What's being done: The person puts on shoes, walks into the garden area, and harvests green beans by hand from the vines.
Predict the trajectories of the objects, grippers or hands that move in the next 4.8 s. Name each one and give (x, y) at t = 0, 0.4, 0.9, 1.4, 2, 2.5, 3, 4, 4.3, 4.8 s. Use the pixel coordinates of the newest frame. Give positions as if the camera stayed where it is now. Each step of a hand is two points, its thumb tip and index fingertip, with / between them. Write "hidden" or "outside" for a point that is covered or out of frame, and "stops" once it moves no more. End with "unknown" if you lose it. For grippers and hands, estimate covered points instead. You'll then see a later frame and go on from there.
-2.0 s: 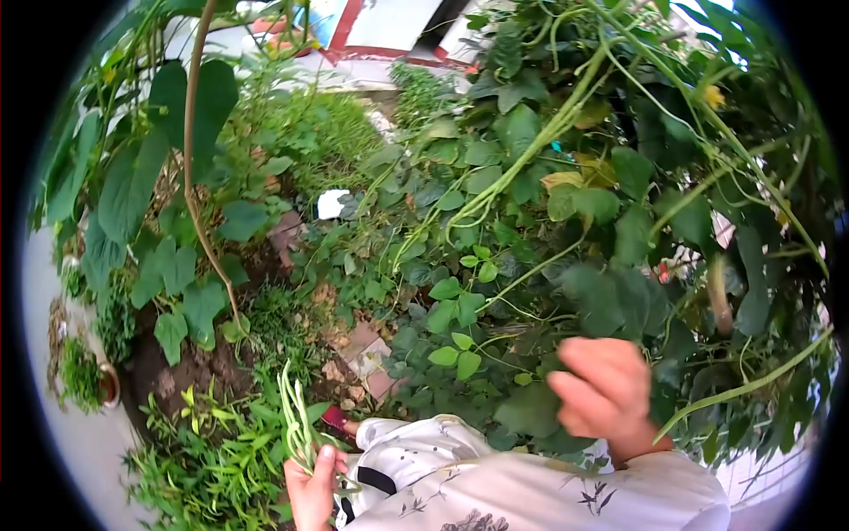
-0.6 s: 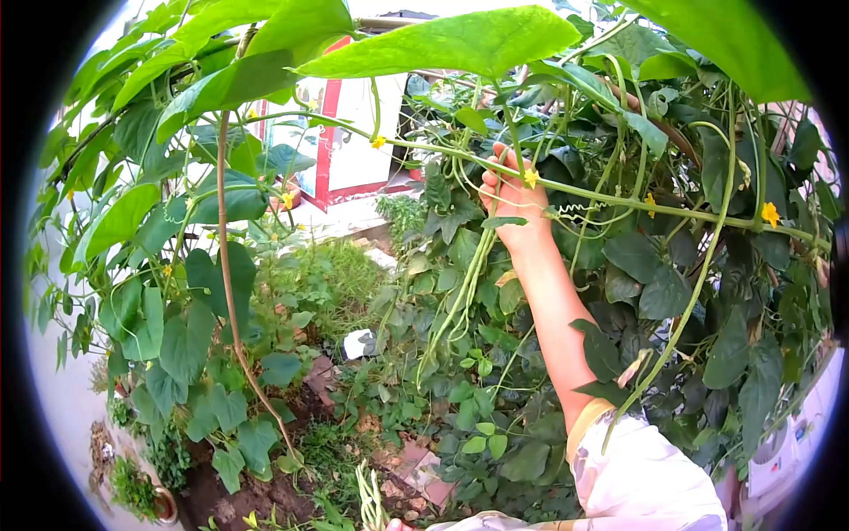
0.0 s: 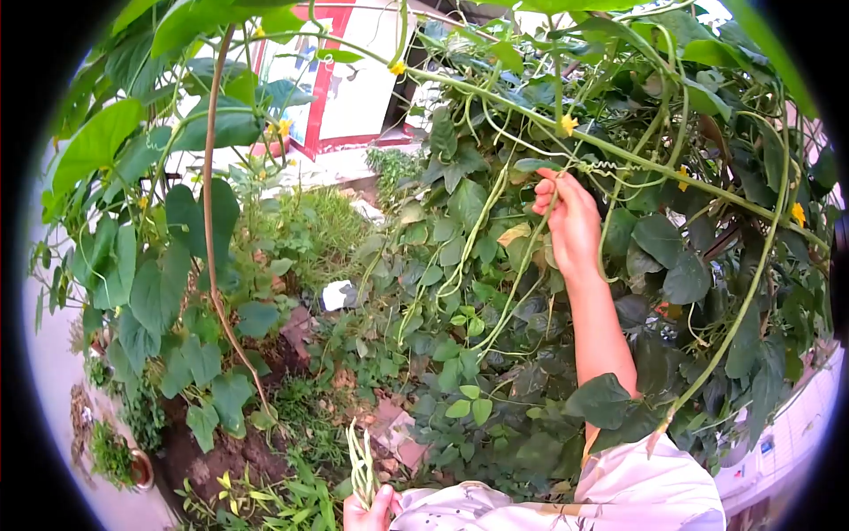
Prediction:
bunch of long green beans: (362, 475) (364, 464) (354, 464) (360, 458) (357, 455) (351, 406) (368, 423) (359, 425) (353, 423) (352, 427)
long green bean pod: (520, 276) (480, 294) (496, 288) (477, 293) (477, 280) (405, 419) hidden hidden hidden hidden
pair of long green bean pods: (475, 232) (475, 232) (466, 243) (459, 263) (463, 261) (401, 429) hidden hidden hidden hidden
long green bean pod: hidden hidden hidden hidden (405, 311) (405, 311) (405, 311) (392, 333) (403, 312) (430, 356)
left hand: (388, 488)/(397, 500) (386, 475)/(397, 485) (376, 476)/(388, 486) (381, 471)/(391, 483) (377, 464)/(386, 479) (376, 416)/(385, 430) (387, 424)/(390, 416) (376, 426)/(382, 423) (369, 421)/(376, 419) (368, 426)/(374, 423)
right hand: (561, 178)/(541, 168) (553, 183)/(541, 174) (500, 163)/(498, 169) (514, 183)/(503, 178) (522, 184)/(515, 175) (382, 371)/(366, 369) (422, 275)/(418, 271) (422, 281)/(420, 279) (428, 290)/(426, 284) (441, 302)/(437, 295)

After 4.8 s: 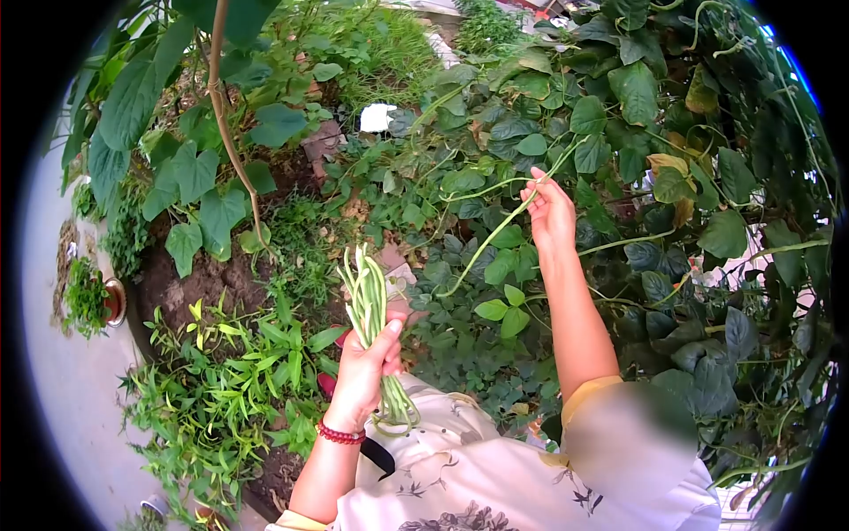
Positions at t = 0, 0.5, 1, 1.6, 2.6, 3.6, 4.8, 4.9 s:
bunch of long green beans: (371, 319) (376, 324) (407, 308) (505, 243) (495, 241) (500, 239) (272, 381) (275, 363)
long green bean pod: (491, 239) (499, 239) (504, 239) (520, 230) (507, 232) (512, 229) hidden hidden
left hand: (395, 325)/(404, 319) (400, 330)/(408, 326) (440, 312)/(441, 310) (516, 257)/(511, 255) (504, 257)/(500, 250) (511, 255)/(503, 249) (295, 379)/(309, 387) (298, 365)/(314, 373)
right hand: (538, 182)/(533, 171) (544, 188)/(540, 177) (546, 192)/(546, 184) (544, 192)/(546, 185) (532, 190)/(526, 188) (533, 181)/(529, 177) (427, 237)/(419, 231) (408, 230)/(401, 225)

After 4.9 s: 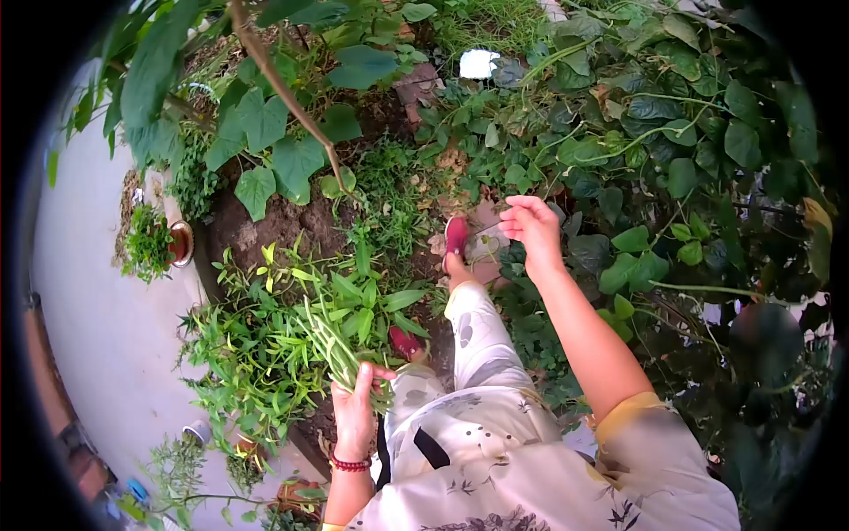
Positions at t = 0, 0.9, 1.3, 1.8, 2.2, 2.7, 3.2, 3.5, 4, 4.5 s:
bunch of long green beans: (340, 356) (428, 181) (393, 202) (421, 145) (450, 106) (459, 120) (467, 120) (470, 120) (477, 106) (475, 101)
pair of long green bean pods: (557, 56) (557, 56) (557, 56) (557, 56) (532, 26) (598, 102) (594, 124) (589, 142) (591, 136) (588, 132)
left hand: (366, 362)/(383, 371) (444, 178)/(456, 195) (409, 207)/(420, 224) (435, 151)/(441, 166) (469, 115)/(473, 127) (481, 131)/(483, 144) (487, 131)/(492, 149) (489, 131)/(493, 148) (498, 116)/(499, 132) (496, 108)/(498, 125)
right hand: (518, 208)/(510, 201) (485, 165)/(482, 168) (463, 192)/(461, 194) (583, 51)/(585, 48) (596, 22)/(594, 20) (628, 53)/(626, 55) (612, 58)/(610, 62) (611, 75)/(610, 80) (614, 73)/(607, 74) (620, 81)/(613, 76)

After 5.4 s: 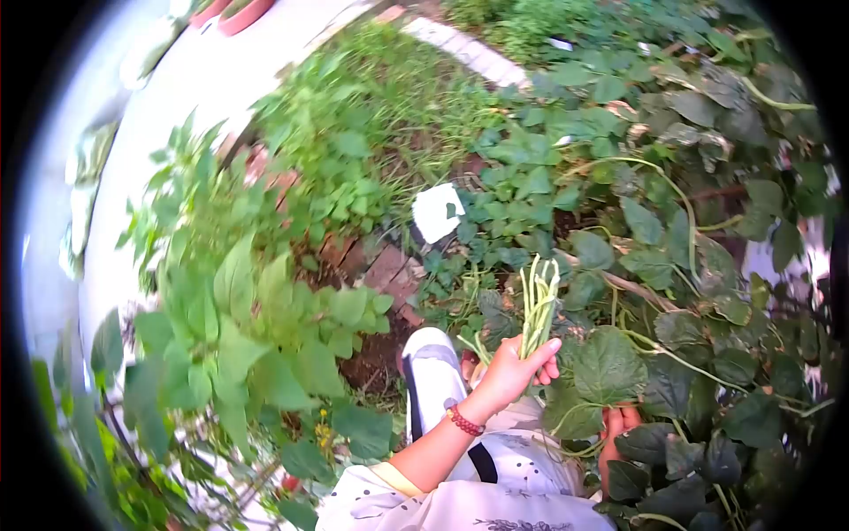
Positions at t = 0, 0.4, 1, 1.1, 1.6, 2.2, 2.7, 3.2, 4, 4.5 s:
bunch of long green beans: (536, 325) (588, 293) (604, 262) (603, 266) (607, 363) (640, 325) (751, 448) (774, 468) (746, 365) (695, 154)
pair of long green bean pods: (578, 449) (551, 453) (504, 458) (496, 467) (617, 461) hidden hidden hidden hidden hidden
left hand: (554, 342)/(552, 363) (599, 321)/(580, 344) (601, 313)/(582, 328) (594, 328)/(584, 340) (546, 449)/(553, 422) (541, 503)/(551, 482) outside outside (669, 448)/(637, 454) (668, 229)/(644, 273)
right hand: (612, 407)/(605, 402) (603, 411)/(597, 410) (593, 460)/(586, 461) (583, 479)/(584, 477) (765, 394)/(769, 362) unknown

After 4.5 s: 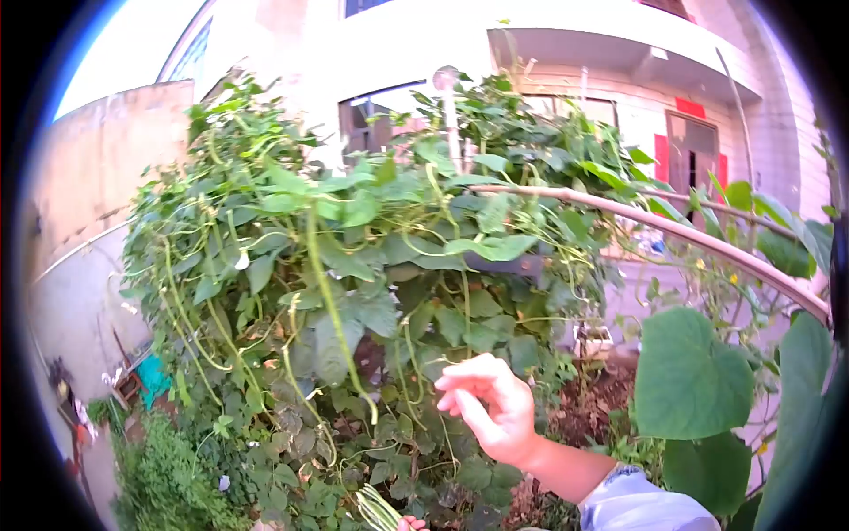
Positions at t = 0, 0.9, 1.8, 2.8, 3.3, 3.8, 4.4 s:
bunch of long green beans: (381, 512) outside outside outside outside outside outside
long hooked green bean pod: (189, 321) (189, 321) (196, 313) (219, 312) (239, 326) (266, 427) outside
left hand: (402, 520)/(411, 518) outside outside outside outside outside outside
right hand: (460, 396)/(452, 374) (243, 356)/(236, 347) (171, 244)/(178, 245) (185, 229)/(181, 239) (186, 231)/(183, 234) (186, 434)/(184, 438) outside

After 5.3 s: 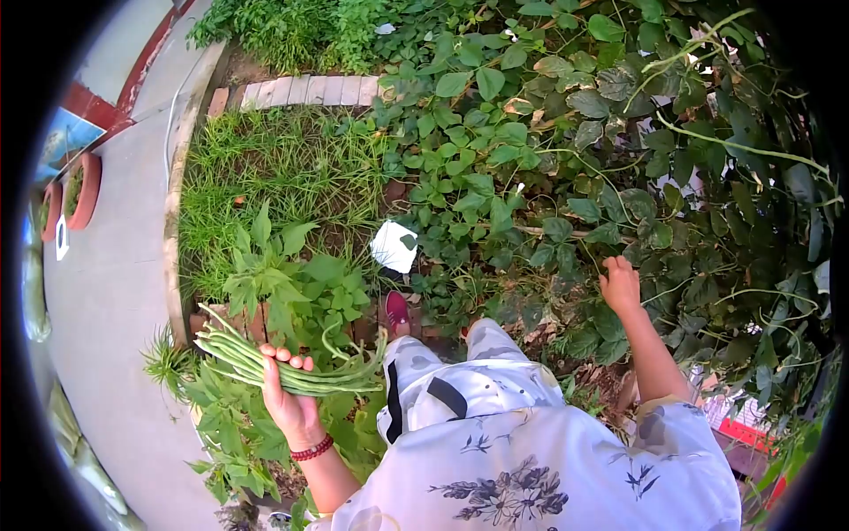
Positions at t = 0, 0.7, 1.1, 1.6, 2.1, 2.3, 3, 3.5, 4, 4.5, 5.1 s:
bunch of long green beans: (281, 372) (294, 381) (498, 347) (369, 298) (359, 267) (361, 259) (480, 261) (511, 312) (503, 312) (508, 311) (492, 288)
long green bean pod: hidden hidden hidden hidden (529, 158) (507, 187) (533, 287) (526, 324) (525, 318) (531, 307) (512, 295)
left hand: (263, 362)/(268, 353) (274, 375)/(283, 373) (457, 526)/outside (371, 297)/(380, 305) (366, 268)/(373, 278) (371, 262)/(376, 270) (498, 283)/(501, 280) (519, 327)/(521, 327) (511, 327)/(514, 325) (515, 325)/(516, 325) (504, 302)/(503, 306)
right hand: (603, 278)/(608, 263) (591, 297)/(597, 289) (509, 283)/(508, 276) (516, 231)/(511, 232) (567, 152)/(559, 146) (583, 176)/(565, 165) (561, 277)/(545, 261) (561, 314)/(549, 307) (556, 300)/(546, 293) (558, 293)/(556, 287) (536, 280)/(530, 274)

